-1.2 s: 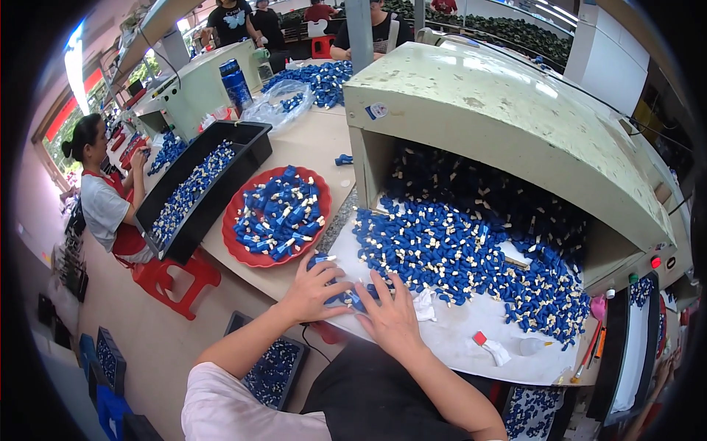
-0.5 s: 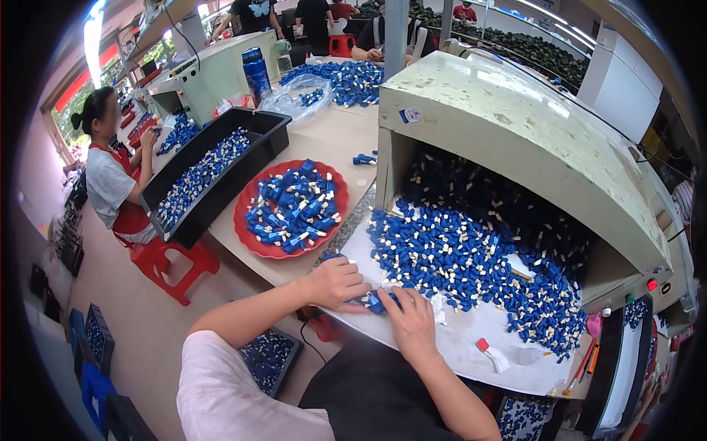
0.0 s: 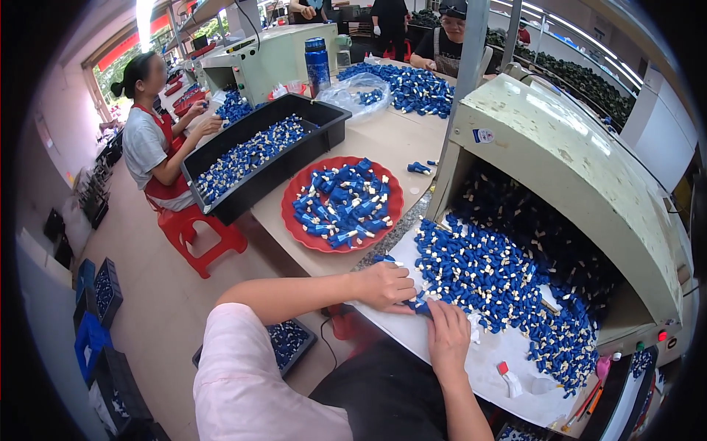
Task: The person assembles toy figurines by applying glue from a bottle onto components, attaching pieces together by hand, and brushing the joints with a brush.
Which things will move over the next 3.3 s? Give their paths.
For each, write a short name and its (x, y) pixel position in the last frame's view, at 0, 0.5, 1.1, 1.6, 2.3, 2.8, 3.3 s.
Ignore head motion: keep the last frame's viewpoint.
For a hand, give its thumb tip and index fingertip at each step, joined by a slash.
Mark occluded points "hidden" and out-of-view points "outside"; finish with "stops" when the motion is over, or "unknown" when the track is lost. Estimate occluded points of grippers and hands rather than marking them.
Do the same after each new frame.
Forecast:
bunch of blue toy figurines: (407, 295) (429, 284) (357, 208) hidden hidden hidden hidden
blue toy figurine: (426, 310) (458, 309) (448, 302) (447, 311) (471, 351) (472, 358) (444, 343)
left hand: (410, 310)/(406, 294) (420, 289)/(415, 273) (368, 227)/(363, 200) (436, 313)/(444, 295) (459, 341)/(466, 336) (464, 355)/(470, 345) (439, 353)/(454, 340)
right hand: (433, 324)/(435, 303) (456, 319)/(464, 298) (449, 312)/(469, 287) (449, 323)/(478, 302) (478, 357)/(495, 347) (483, 365)/(491, 356) (503, 388)/(518, 381)

